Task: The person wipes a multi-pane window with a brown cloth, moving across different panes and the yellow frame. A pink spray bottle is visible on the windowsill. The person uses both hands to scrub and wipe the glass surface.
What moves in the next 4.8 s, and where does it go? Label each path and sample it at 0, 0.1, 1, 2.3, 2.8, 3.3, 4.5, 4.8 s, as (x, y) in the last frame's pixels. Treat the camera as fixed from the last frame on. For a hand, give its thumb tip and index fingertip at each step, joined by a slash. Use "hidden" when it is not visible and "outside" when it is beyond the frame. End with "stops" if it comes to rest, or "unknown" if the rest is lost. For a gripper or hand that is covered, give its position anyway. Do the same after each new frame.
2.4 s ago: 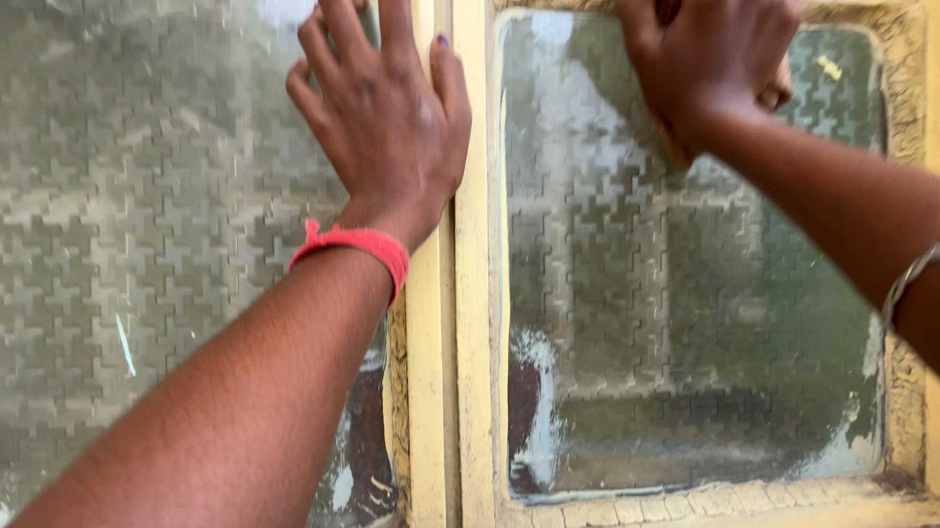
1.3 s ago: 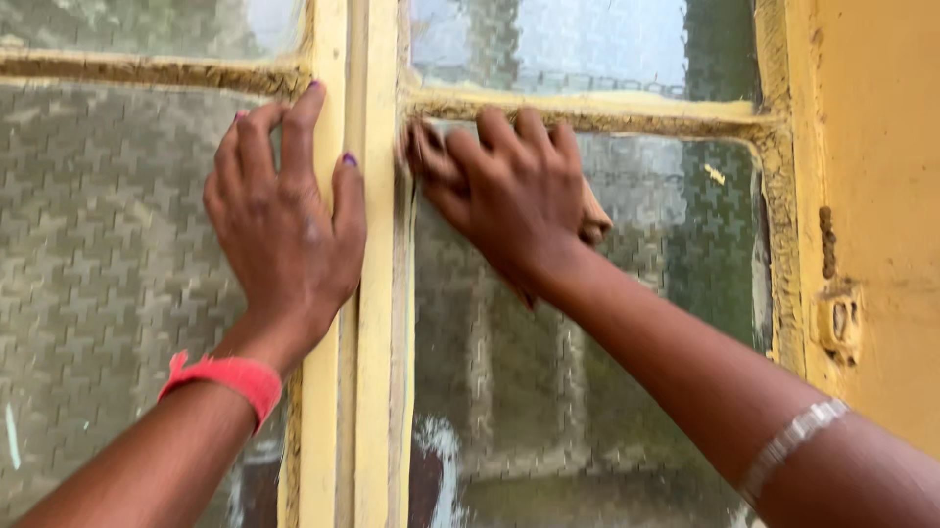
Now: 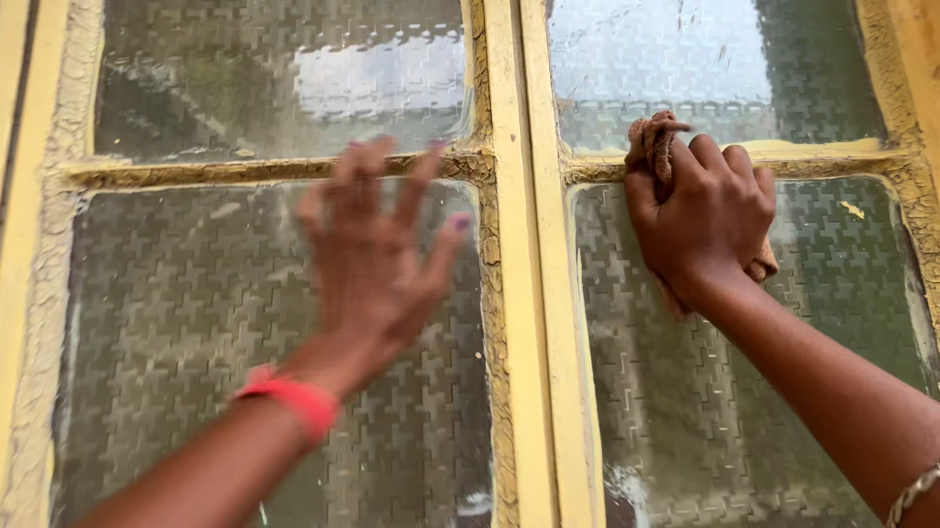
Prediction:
brown cloth: (693, 205) (691, 197) (638, 302) (261, 218) (302, 263) (273, 197) (326, 315) (340, 346)
left hand: (459, 225)/(430, 150) (367, 221)/(327, 137) (320, 242)/(270, 173) (226, 341)/(189, 277) (195, 514)/(179, 435) (182, 507)/(171, 428) (188, 516)/(171, 436) (184, 514)/(169, 429)
right hand: (639, 175)/(662, 180) (649, 157)/(672, 172) (569, 288)/(604, 281) (187, 217)/(204, 191) (229, 273)/(246, 243) (209, 186)/(224, 170) unknown

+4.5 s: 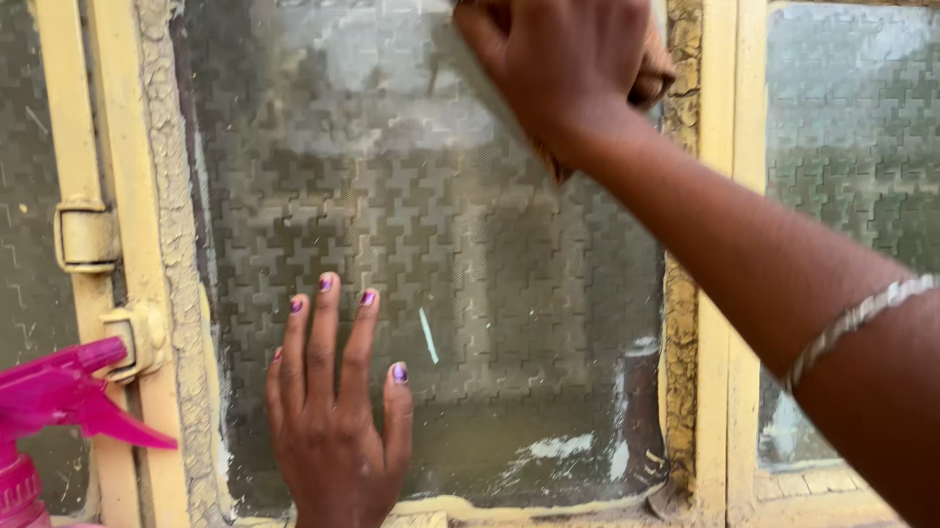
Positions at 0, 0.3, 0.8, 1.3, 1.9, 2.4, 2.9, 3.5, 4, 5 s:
brown cloth: (511, 172) (527, 206) (521, 419) (545, 420) (541, 406) (549, 379) (565, 423) (366, 311) (545, 383) (370, 310)
left hand: (391, 368)/(365, 296) (384, 366)/(362, 289) (374, 369)/(357, 297) (381, 365)/(358, 294) (373, 369)/(342, 295) (555, 501)/(536, 389) (565, 459)/(607, 434) (367, 355)/(325, 315) (512, 397)/(538, 359) (399, 358)/(389, 313)

